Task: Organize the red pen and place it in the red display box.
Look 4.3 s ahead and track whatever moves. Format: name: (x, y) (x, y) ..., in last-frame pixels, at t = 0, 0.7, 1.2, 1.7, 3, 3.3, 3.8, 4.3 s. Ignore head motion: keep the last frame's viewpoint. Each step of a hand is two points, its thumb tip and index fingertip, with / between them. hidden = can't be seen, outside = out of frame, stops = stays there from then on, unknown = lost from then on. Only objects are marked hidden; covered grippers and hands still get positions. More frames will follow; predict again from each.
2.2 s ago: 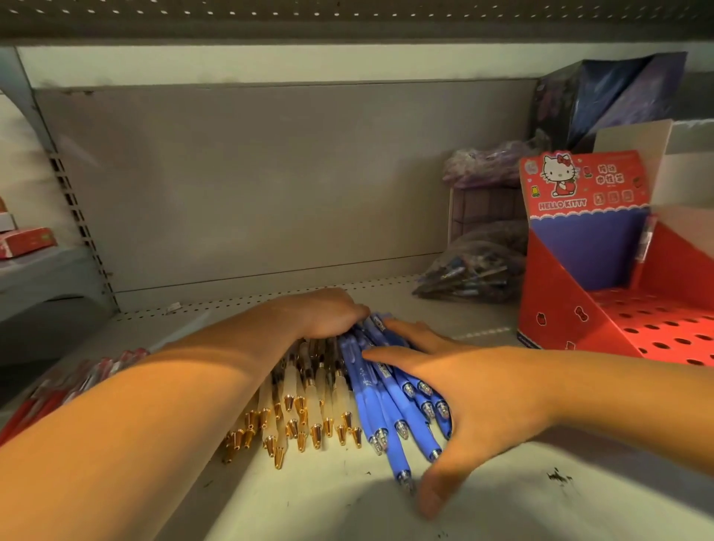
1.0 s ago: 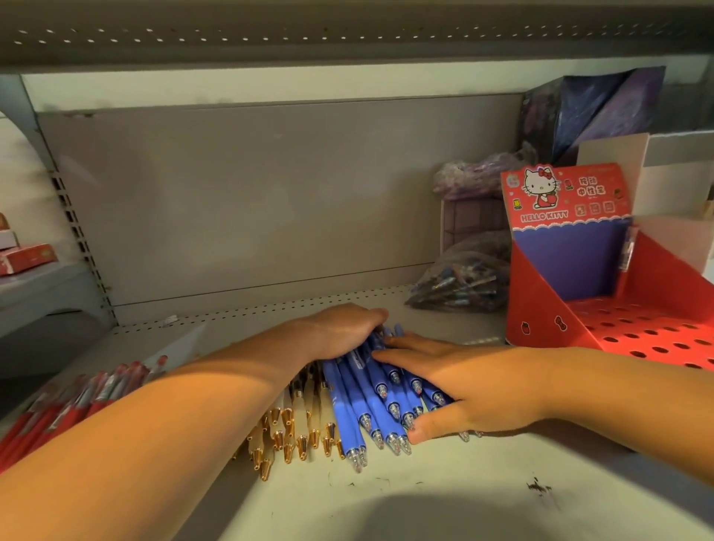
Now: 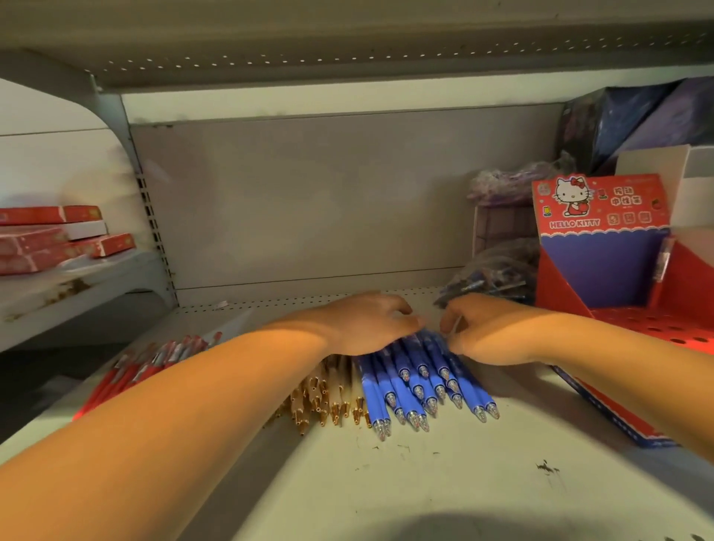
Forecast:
bunch of blue pens: (417, 377) (425, 372) (430, 369) stops
bunch of red pens: (125, 374) (125, 374) (135, 403) (140, 397) (150, 366) (128, 347) (150, 267) (315, 291)
red pen with clear cap: hidden hidden hidden hidden (188, 360) (181, 347) (148, 278) (458, 352)
left hand: (427, 314)/(415, 317) (100, 364)/(85, 380) (146, 363)/(101, 417) (148, 384)/(118, 391) (140, 371)/(135, 374) (131, 350)/(127, 362) (168, 262)/(138, 282) (346, 292)/(321, 311)
right hand: (452, 342)/(451, 340) (168, 366)/(186, 332) (144, 381)/(157, 369) (172, 372)/(160, 368) (197, 344)/(201, 342) (194, 329)/(201, 330) (203, 250)/(229, 210) (473, 295)/(474, 299)

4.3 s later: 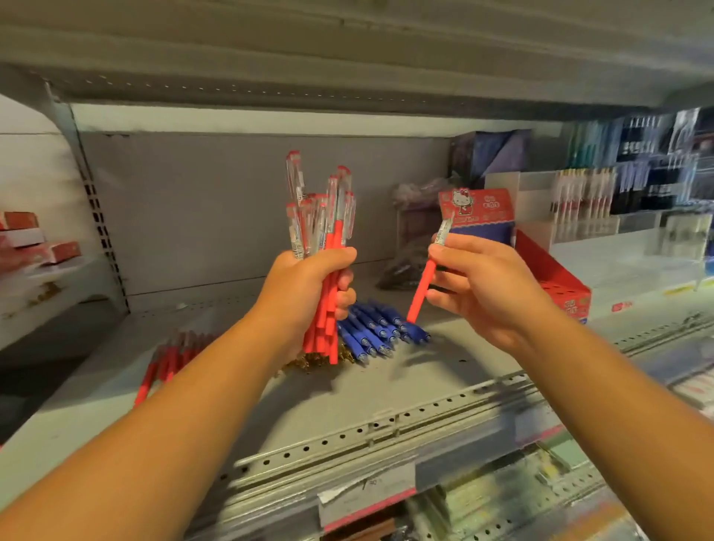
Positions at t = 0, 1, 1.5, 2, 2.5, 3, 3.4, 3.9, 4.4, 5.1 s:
bunch of red pens: (324, 262) (493, 194) (450, 214) (465, 228) (465, 226) (452, 230) (462, 238) (463, 238) (466, 237) (454, 231)
red pen with clear cap: (430, 268) (577, 214) (501, 241) (505, 251) stops
red pen with clear cap: hidden hidden hidden (503, 217) (509, 223) (514, 232) (512, 236) (511, 238) (500, 250) (499, 251)
left hand: (355, 255)/(343, 266) (509, 187)/(511, 190) (465, 211)/(467, 211) (481, 227)/(481, 232) (483, 217)/(482, 221) (468, 223)/(466, 227) (478, 232)/(480, 238) (478, 232)/(480, 238) (483, 229)/(481, 239) (472, 223)/(468, 226)
right hand: (425, 252)/(428, 251) (527, 210)/(547, 178) (465, 242)/(470, 215) (480, 232)/(468, 224) (496, 208)/(497, 199) (493, 216)/(505, 197) (488, 223)/(500, 204) (487, 228)/(496, 209) (483, 233)/(474, 222) (502, 199)/(504, 185)

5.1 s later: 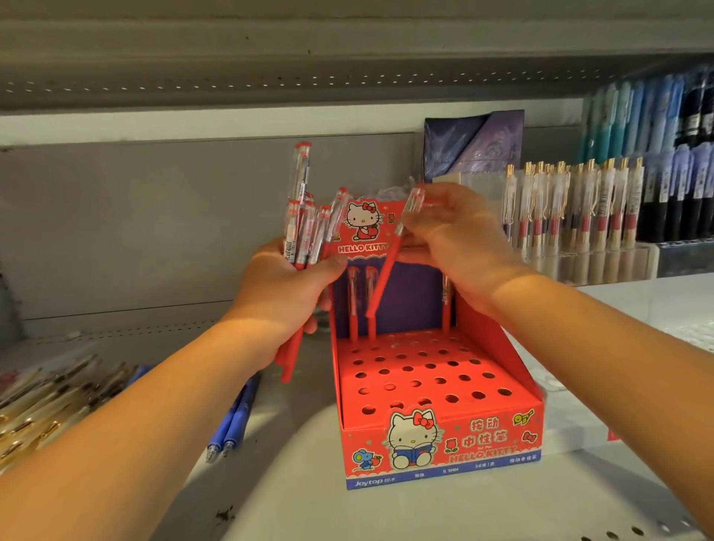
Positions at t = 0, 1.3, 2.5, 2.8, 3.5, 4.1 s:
bunch of red pens: (301, 268) (318, 269) (312, 270) (314, 270) (324, 274) (318, 276)
red pen with clear cap: (394, 252) (385, 304) stops
red pen with clear cap: hidden (339, 281) (401, 281) (404, 297) (400, 304) (400, 304)
red pen with clear cap: hidden hidden hidden hidden (360, 254) (382, 247)
left hand: (340, 256)/(330, 261) (362, 251)/(359, 255) (352, 251)/(341, 258) (356, 251)/(345, 260) (366, 258)/(358, 271) (367, 252)/(360, 262)
right hand: (402, 217)/(406, 194) (363, 248)/(358, 232) (400, 225)/(396, 224) (401, 254)/(397, 251) (398, 244)/(376, 222) (413, 195)/(416, 176)

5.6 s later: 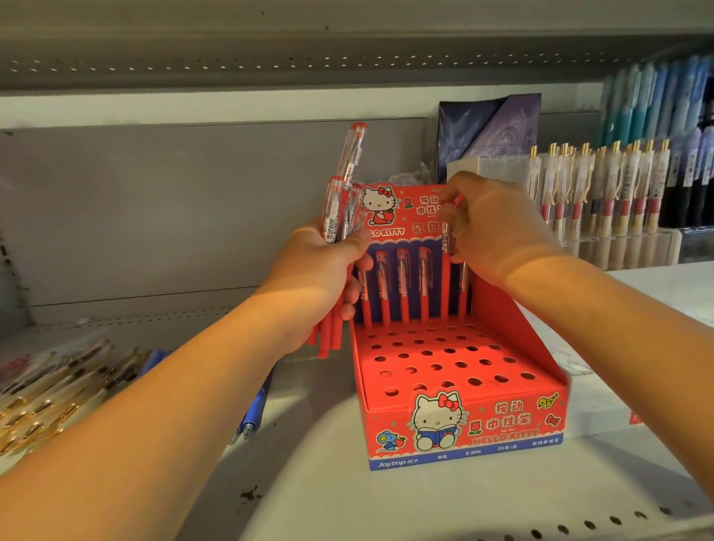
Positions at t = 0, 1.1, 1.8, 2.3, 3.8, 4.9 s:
red pen with clear cap: (446, 262) (445, 262) (444, 286) (439, 293) stops
red pen with clear cap: hidden hidden hidden (360, 259) (396, 277) hidden
left hand: (365, 230)/(363, 235) (368, 230)/(366, 235) (370, 232)/(369, 243) (374, 220)/(379, 229) (350, 217)/(353, 221) (381, 221)/(387, 239)
right hand: (448, 206)/(440, 199) (449, 207)/(436, 202) (444, 259)/(449, 245) (382, 224)/(377, 218) (402, 229)/(423, 212) (390, 215)/(389, 188)

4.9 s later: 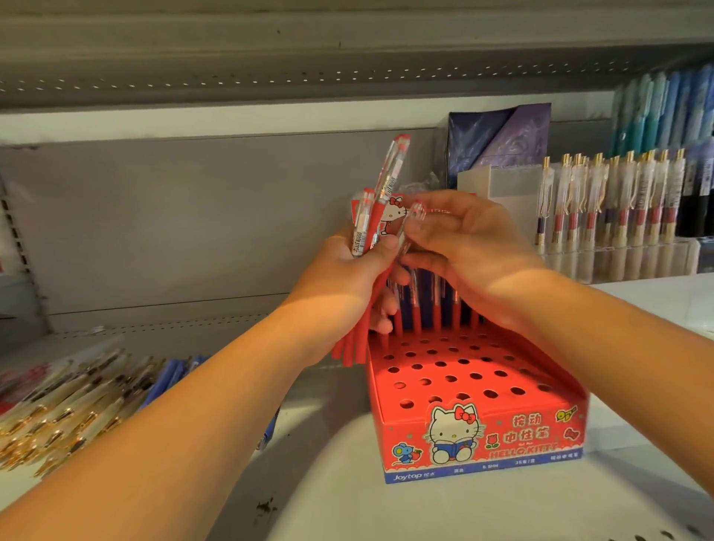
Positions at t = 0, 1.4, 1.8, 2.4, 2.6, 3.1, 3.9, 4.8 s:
bunch of red pens: (363, 265) (356, 261) (359, 262) (344, 260) (350, 262) (359, 267) (363, 265) (356, 260)
red pen with clear cap: (396, 254) (402, 310) stops
red pen with clear cap: hidden (375, 264) (394, 269) (430, 272) (427, 278) (424, 304) stops
red pen with clear cap: hidden hidden hidden hidden hidden hidden (386, 265) (441, 280)
red pen with clear cap: hidden hidden hidden hidden hidden hidden (387, 217) (373, 218)
left hand: (394, 232)/(401, 249) (383, 226)/(402, 260) (395, 234)/(404, 256) (362, 246)/(382, 256) (365, 248)/(377, 251) (388, 242)/(396, 241) (394, 230)/(407, 240) (372, 237)/(382, 240)
right hand: (404, 226)/(402, 200) (410, 261)/(390, 246) (415, 211)/(409, 189) (422, 224)/(424, 204) (419, 229)/(420, 211) (410, 267)/(422, 257) (415, 219)/(412, 211) (431, 234)/(423, 214)

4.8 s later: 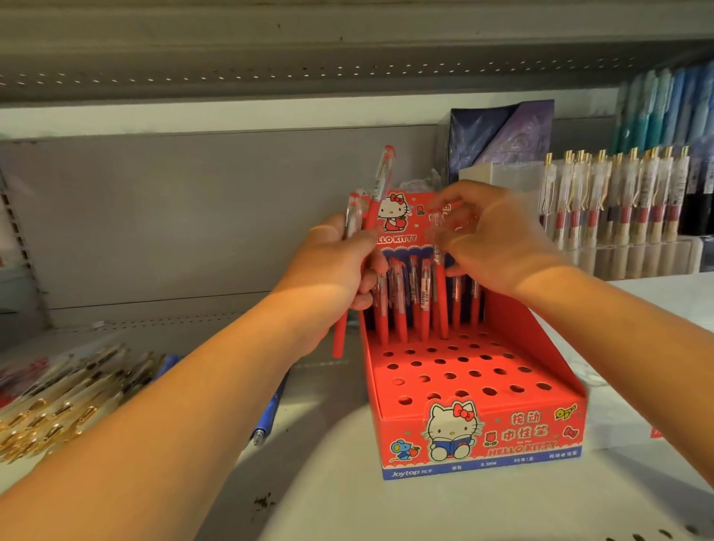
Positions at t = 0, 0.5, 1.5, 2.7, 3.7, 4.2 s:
red pen with clear cap: (441, 277) (445, 301) stops
red pen with clear cap: (373, 214) (389, 218) (439, 220) (461, 296) stops
red pen with clear cap: (346, 273) (350, 276) (356, 273) (401, 266) (406, 271) (473, 259)
left hand: (371, 233)/(382, 236) (391, 240)/(396, 236) (381, 231)/(390, 238) (395, 230)/(392, 223) (403, 228)/(393, 223) (363, 321)/(389, 313)
right hand: (432, 231)/(423, 210) (429, 265)/(439, 259) (465, 168)/(468, 151) (451, 247)/(450, 234) (395, 255)/(394, 190) (464, 241)/(464, 187)

